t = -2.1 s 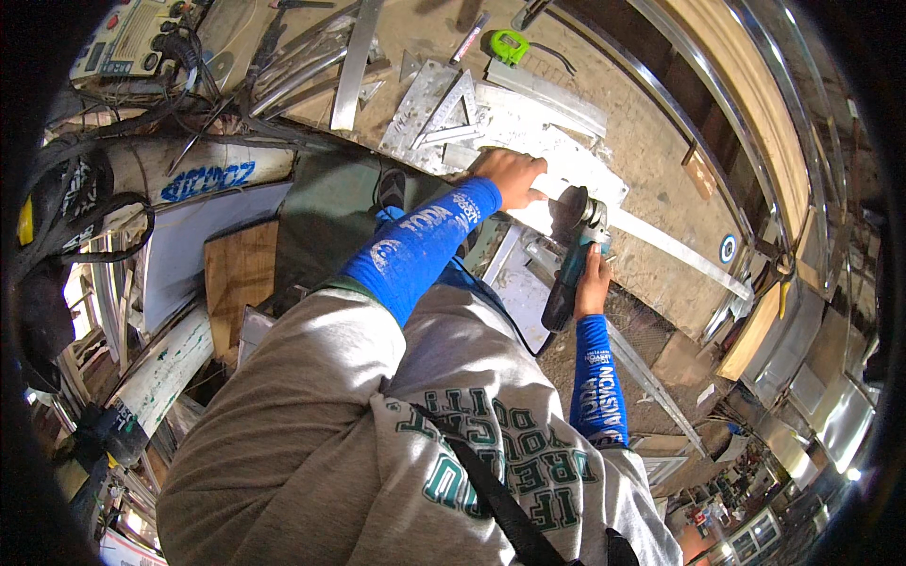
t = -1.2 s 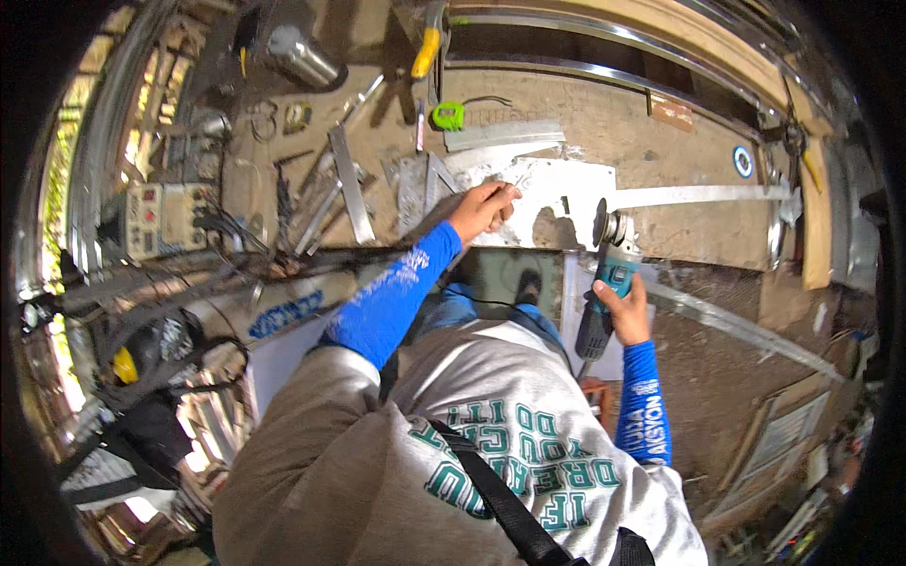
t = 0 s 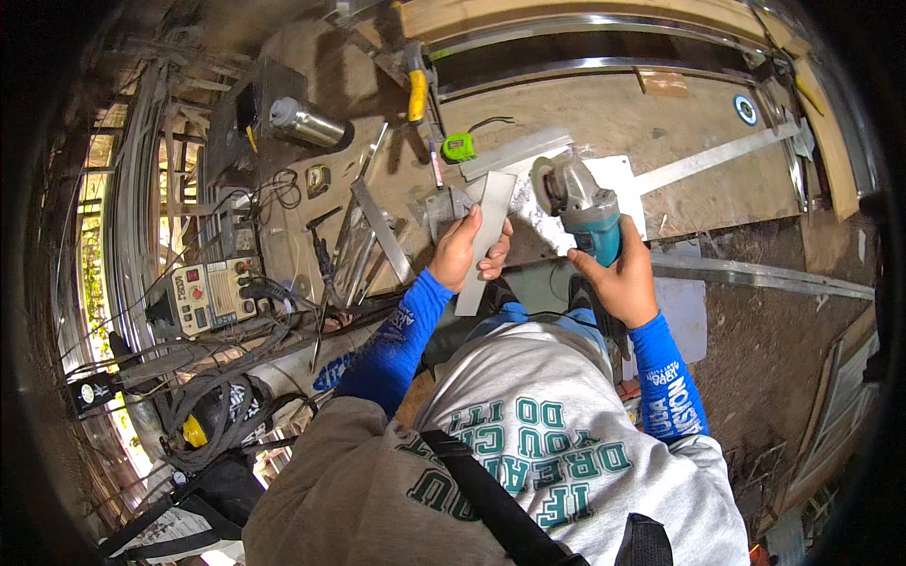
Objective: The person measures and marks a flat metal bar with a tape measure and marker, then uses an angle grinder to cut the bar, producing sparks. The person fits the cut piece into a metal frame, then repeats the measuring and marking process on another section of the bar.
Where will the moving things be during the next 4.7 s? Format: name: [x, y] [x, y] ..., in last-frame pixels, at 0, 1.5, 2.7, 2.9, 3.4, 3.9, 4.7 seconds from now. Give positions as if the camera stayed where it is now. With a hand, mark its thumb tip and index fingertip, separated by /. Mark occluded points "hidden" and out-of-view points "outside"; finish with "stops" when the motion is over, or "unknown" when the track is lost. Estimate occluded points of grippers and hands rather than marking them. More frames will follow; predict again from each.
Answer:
teal angle grinder: [590, 222] [617, 256] [521, 231] [422, 231] [394, 187] [401, 198] [401, 198]
short cut piece of flat metal bar: [486, 241] [478, 214] [446, 331] [430, 359] [414, 403] [399, 270] [611, 144]
left hand: [469, 203]/[505, 227] [500, 224]/[475, 196] [459, 353]/[450, 350] [447, 368]/[441, 364] [410, 382]/[418, 380] [417, 281]/[405, 253] [615, 126]/[612, 111]
right hand: [573, 251]/[602, 227] [617, 283]/[636, 245] [522, 235]/[523, 226] [438, 218]/[446, 217] [421, 224]/[433, 215] [495, 270]/[507, 262] [621, 178]/[616, 180]

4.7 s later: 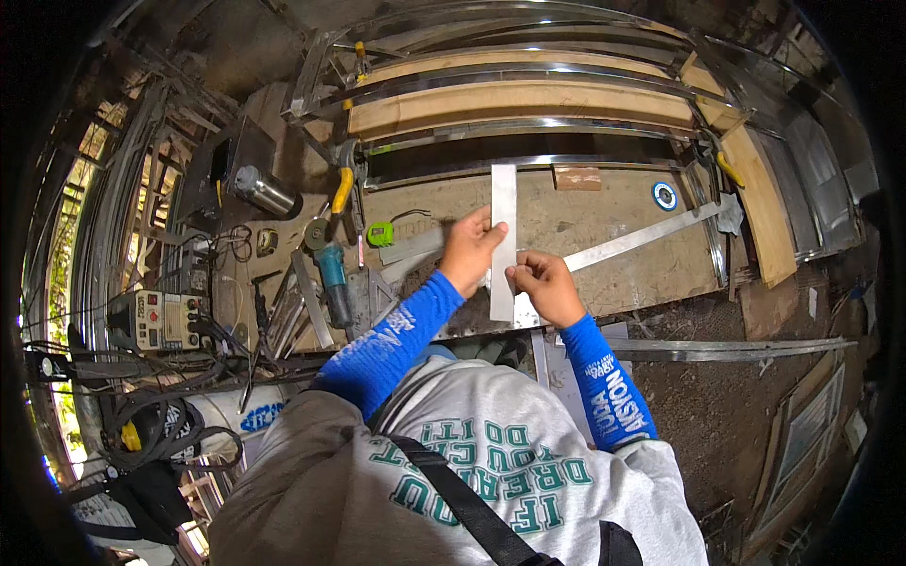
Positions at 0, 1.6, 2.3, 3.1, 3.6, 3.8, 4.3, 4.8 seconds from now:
short cut piece of flat metal bar: [503, 241] [483, 101] [480, 102] [479, 101] [471, 87] [467, 81] [487, 98] [483, 94]
left hand: [507, 224]/[509, 210] [448, 145]/[463, 152] [452, 142]/[467, 150] [461, 139]/[470, 144] [460, 134]/[469, 133] [451, 133]/[463, 135] [469, 135]/[477, 137] [469, 133]/[477, 137]
right hand: [508, 271]/[505, 272] [493, 108]/[494, 109] [490, 120]/[501, 116] [495, 114]/[503, 116] [478, 118]/[493, 113] [481, 107]/[496, 105] [486, 112]/[499, 110] [490, 112]/[498, 108]

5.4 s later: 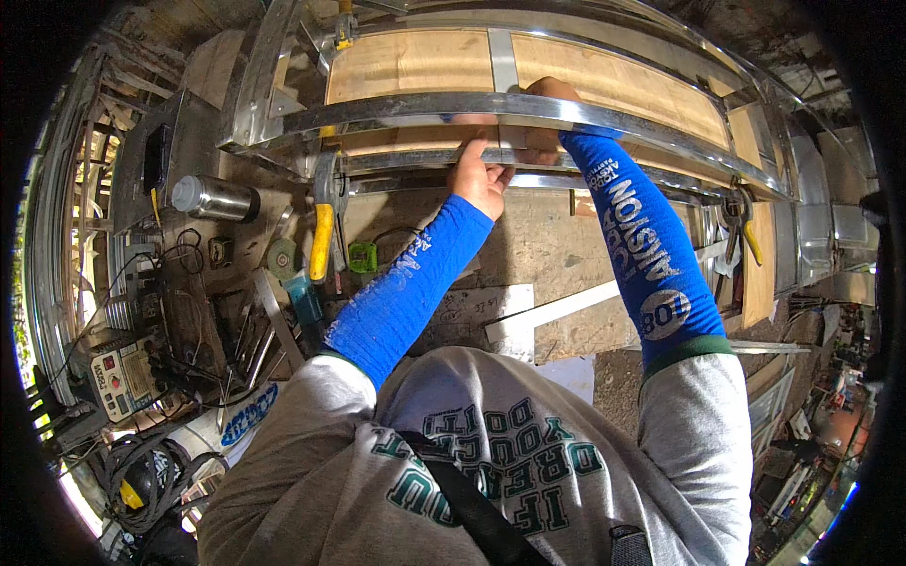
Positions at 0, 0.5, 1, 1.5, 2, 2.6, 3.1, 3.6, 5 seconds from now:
left hand: [479, 135]/[488, 136] [476, 137]/[485, 137] [461, 145]/[482, 138] [468, 145]/[483, 138] [470, 148]/[483, 140] [472, 150]/[484, 143] [476, 144]/[486, 137] [485, 149]/[496, 144] [482, 57]/[463, 61]
right hand: [510, 103]/[524, 105] [522, 121]/[524, 101] [477, 63]/[496, 60] [474, 64]/[501, 56] [480, 68]/[503, 53] [490, 74]/[501, 64] [494, 70]/[505, 61] [502, 85]/[518, 87] [494, 95]/[499, 103]

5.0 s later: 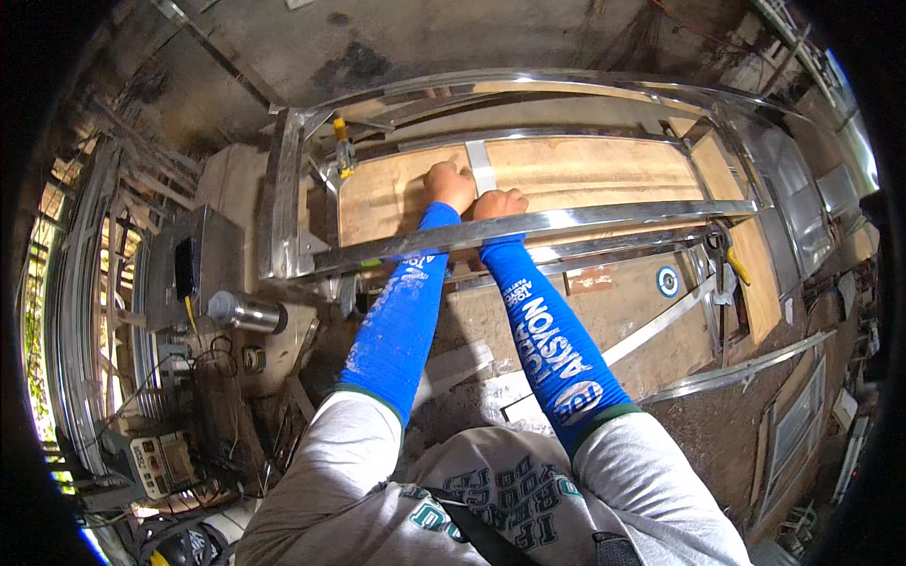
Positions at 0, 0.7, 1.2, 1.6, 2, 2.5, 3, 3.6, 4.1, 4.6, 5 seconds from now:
short cut piece of flat metal bar: [484, 177] hidden hidden [515, 181] [569, 359] [541, 395] [535, 370] [588, 357] [569, 393] [579, 395] [579, 395]
long flat metal bar: [623, 348] [623, 348] [623, 348] [623, 348] [623, 348] [623, 348] [621, 351] [607, 324] stops
short flat metal strip: hidden hidden hidden hidden [468, 358] [458, 350] [461, 338] [494, 387] [467, 395] stops
short flat metal strip: hidden hidden hidden hidden [471, 363] [451, 350] [454, 335] [489, 396] [487, 419] [467, 421] [467, 421]
left hand: [468, 169]/[453, 174] [488, 167]/[478, 157] [484, 166]/[475, 159] [480, 147]/[475, 150] [463, 362]/[457, 335] [432, 373]/[427, 353] [435, 362]/[431, 344] [477, 409]/[479, 393] [481, 436]/[478, 416] [458, 472]/[449, 473] [413, 514]/[416, 502]
right hand: [484, 201]/[489, 208] [486, 199]/[491, 205] [469, 193]/[473, 201] [520, 220]/[522, 220] [577, 382]/[579, 380] [567, 380]/[557, 365] [563, 349]/[560, 343] [603, 369]/[605, 349] [580, 397]/[579, 373] [436, 397]/[423, 384] [379, 380]/[377, 373]

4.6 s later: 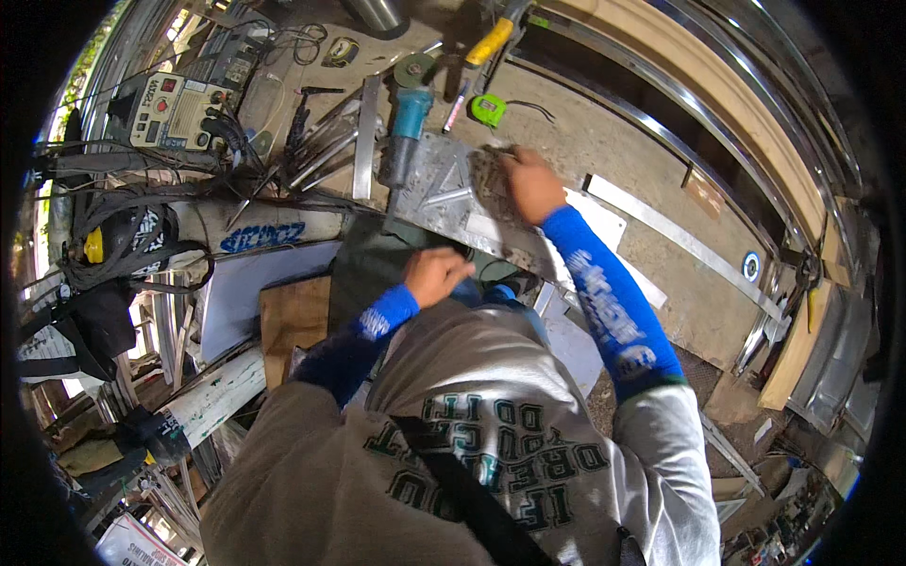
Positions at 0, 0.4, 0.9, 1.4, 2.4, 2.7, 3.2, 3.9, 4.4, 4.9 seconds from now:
green tape measure: [488, 109] [488, 109] [495, 110] [470, 252] [561, 322] [591, 340] [588, 292] [643, 234] [631, 234] [635, 242]
marker pen: [454, 112] [452, 112] hidden hidden hidden hidden hidden hidden hidden [669, 271]
short flat metal strip: [537, 198] [537, 198] [537, 198] [537, 198] [554, 202] [555, 179] [537, 169] stops
short flat metal strip: [507, 235] [507, 235] [507, 235] [507, 235] [507, 235] [507, 235] [539, 225] [520, 204] stops
left hand: [470, 272]/[458, 269] [393, 291]/[404, 279] [376, 268]/[377, 253] [459, 237]/[475, 247] [522, 197]/[534, 180] [518, 181]/[529, 161] [539, 233]/[542, 211] [481, 190]/[483, 186] [481, 195]/[484, 189] [484, 195]/[489, 191]
right hand: [507, 178]/[502, 158] [453, 137]/[454, 132] [522, 119]/[523, 100] [447, 269]/[487, 237] [541, 320]/[559, 303] [572, 339]/[589, 326] [569, 298]/[592, 271] [630, 244]/[642, 217] [616, 242]/[633, 219] [663, 269]/[659, 255]

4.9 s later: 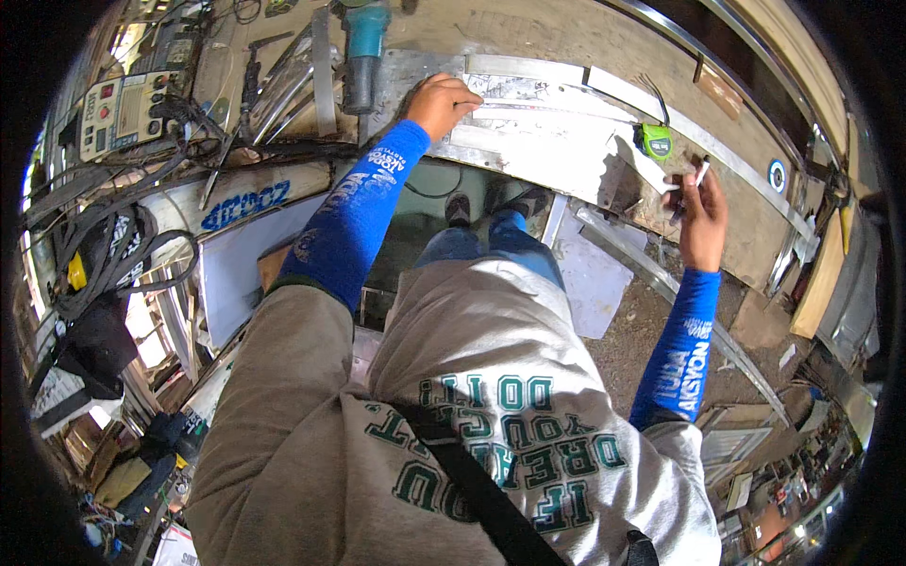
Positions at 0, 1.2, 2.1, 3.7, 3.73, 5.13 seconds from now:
green tape measure: [654, 140] [654, 140] [654, 140] [654, 140] [654, 140] [521, 181]
marker pen: [698, 175] [608, 135] [557, 128] [551, 130] [550, 130] [548, 220]
left hand: [472, 106]/[477, 101] [464, 102]/[485, 100] [469, 102]/[484, 97] [466, 106]/[485, 103] [467, 106]/[485, 103] [528, 174]/[533, 149]
right hand: [689, 175]/[682, 159] [613, 145]/[598, 127] [530, 118]/[533, 120] [522, 123]/[527, 122] [522, 122]/[526, 122] [525, 215]/[550, 194]

